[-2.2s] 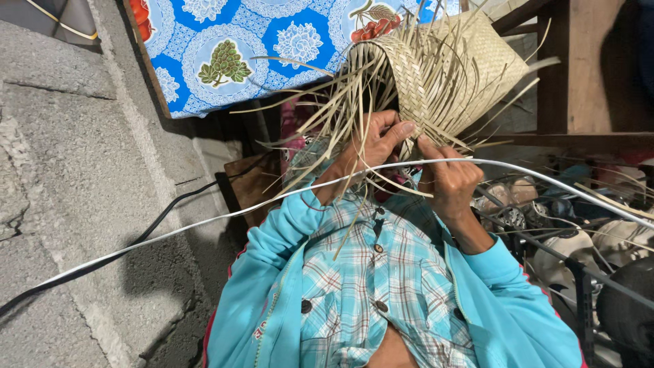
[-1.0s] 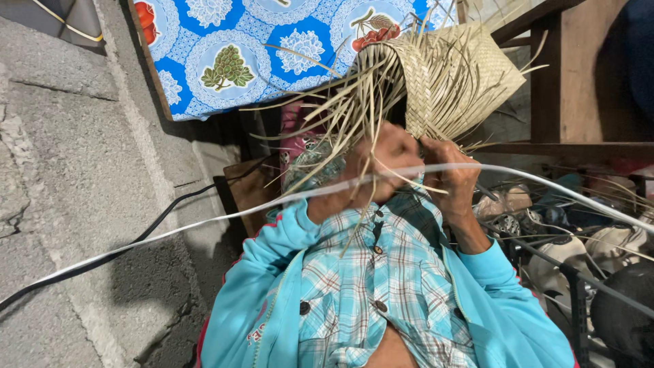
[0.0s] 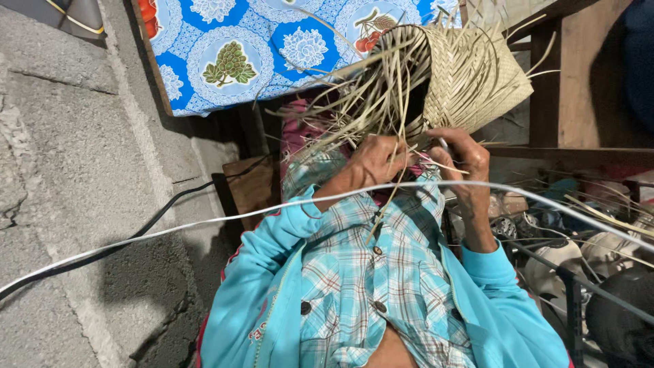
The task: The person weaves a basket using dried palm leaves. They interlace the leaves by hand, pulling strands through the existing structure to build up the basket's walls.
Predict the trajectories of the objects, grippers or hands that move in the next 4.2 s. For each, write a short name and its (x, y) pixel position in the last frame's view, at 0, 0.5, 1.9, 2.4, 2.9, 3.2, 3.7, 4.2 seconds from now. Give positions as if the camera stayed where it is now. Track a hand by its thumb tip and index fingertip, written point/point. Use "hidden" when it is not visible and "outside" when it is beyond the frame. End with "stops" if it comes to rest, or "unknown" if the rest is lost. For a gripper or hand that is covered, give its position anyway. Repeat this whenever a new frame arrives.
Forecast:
partly woven palm leaf basket: (458, 78) (457, 78) (455, 83) (456, 83) (451, 83) (452, 82) (450, 87) (447, 87)
left hand: (414, 158)/(402, 158) (415, 163)/(400, 154) (402, 133)/(401, 131) (407, 134)/(404, 127) (429, 139)/(399, 135) (415, 139)/(401, 137) (408, 144)/(408, 126) (402, 149)/(390, 137)
right hand: (431, 149)/(432, 131) (425, 147)/(419, 148) (431, 142)/(432, 138) (432, 145)/(432, 141) (429, 154)/(428, 135) (427, 156)/(424, 139) (432, 173)/(419, 145) (434, 179)/(415, 145)

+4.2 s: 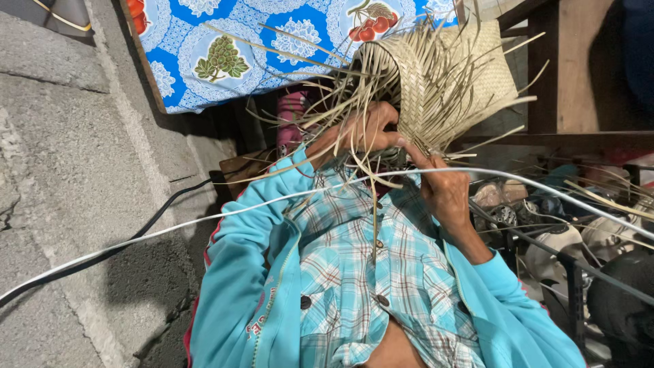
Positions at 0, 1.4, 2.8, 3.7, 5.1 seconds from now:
partly woven palm leaf basket: (439, 82) (446, 82) (451, 75) (448, 74) (445, 78)
left hand: (396, 146)/(384, 134) (411, 153)/(403, 108) (417, 115)/(413, 120) (415, 130)/(421, 124) (404, 136)/(401, 129)
right hand: (429, 175)/(409, 142) (551, 227)/(536, 203) (436, 169)/(426, 136) (430, 155)/(427, 135) (426, 144)/(427, 139)

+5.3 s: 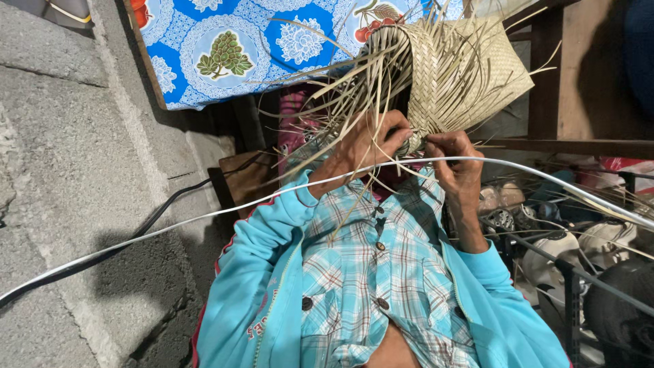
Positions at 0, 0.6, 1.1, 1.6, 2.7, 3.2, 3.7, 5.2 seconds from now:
left hand: (410, 135)/(401, 125) (401, 136)/(397, 130) (399, 136)/(394, 132) (410, 134)/(402, 131) (410, 137)/(402, 135) (414, 138)/(404, 136) (415, 132)/(409, 130) (414, 157)/(408, 140)

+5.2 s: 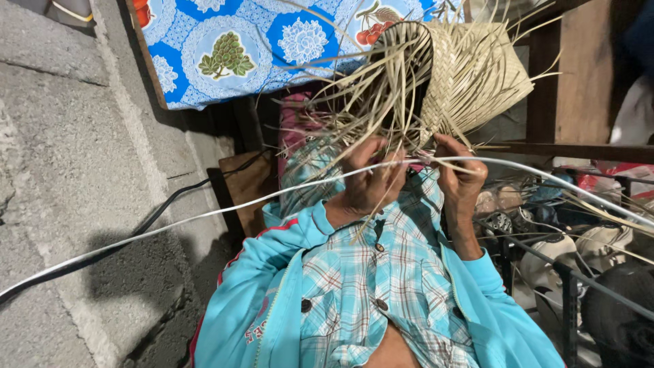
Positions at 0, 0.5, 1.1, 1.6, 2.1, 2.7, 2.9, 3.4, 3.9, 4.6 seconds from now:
left hand: (415, 158)/(409, 142) (428, 145)/(412, 113) (424, 132)/(413, 122) (421, 124)/(413, 116) (416, 113)/(406, 98) (421, 118)/(399, 93) (421, 113)/(410, 102) (427, 113)/(421, 109) (422, 113)/(415, 109) (420, 111)/(430, 97)
right hand: (441, 153)/(441, 136) (438, 153)/(436, 138) (433, 154)/(432, 135) (441, 173)/(432, 149) (482, 228)/(460, 199) (578, 165)/(591, 144) (457, 165)/(450, 141) (442, 158)/(435, 134) (437, 151)/(434, 135) (434, 149)/(437, 138)

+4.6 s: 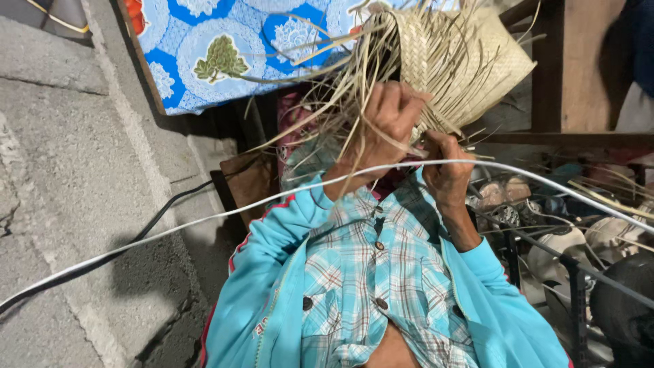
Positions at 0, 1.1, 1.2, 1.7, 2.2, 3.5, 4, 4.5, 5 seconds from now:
left hand: (411, 110)/(421, 95) (416, 107)/(417, 117) (419, 135)/(407, 126) (409, 126)/(405, 122) (404, 125)/(403, 122) (410, 140)/(387, 103) (420, 128)/(408, 117) (420, 123)/(406, 109) (419, 116)/(405, 87)
right hand: (429, 146)/(431, 135) (426, 143)/(428, 137) (428, 142)/(430, 137) (428, 138)/(431, 135) (429, 139)/(433, 137) (436, 149)/(434, 127) (441, 169)/(432, 139) (465, 205)/(454, 181) (560, 168)/(569, 151)

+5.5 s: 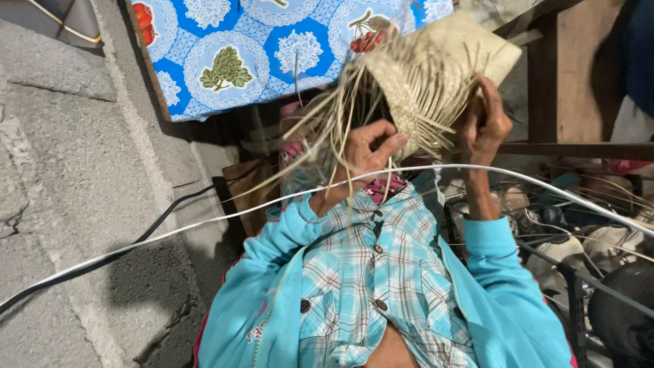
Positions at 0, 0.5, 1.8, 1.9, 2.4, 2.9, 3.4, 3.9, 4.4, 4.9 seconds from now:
left hand: (400, 141)/(394, 147) (352, 143)/(350, 127) (395, 113)/(386, 115) (398, 113)/(388, 117) (402, 117)/(393, 122) (405, 127)/(395, 121) (400, 126)/(397, 123) (404, 128)/(399, 125) (398, 138)/(411, 127) (421, 174)/(415, 171)
right hand: (480, 98)/(483, 73) (453, 91)/(461, 60) (425, 177)/(418, 158) (421, 166)/(414, 148) (421, 163)/(415, 142) (426, 167)/(416, 139) (421, 151)/(416, 139) (416, 147)/(416, 138) (422, 143)/(423, 137) (416, 145)/(423, 133)

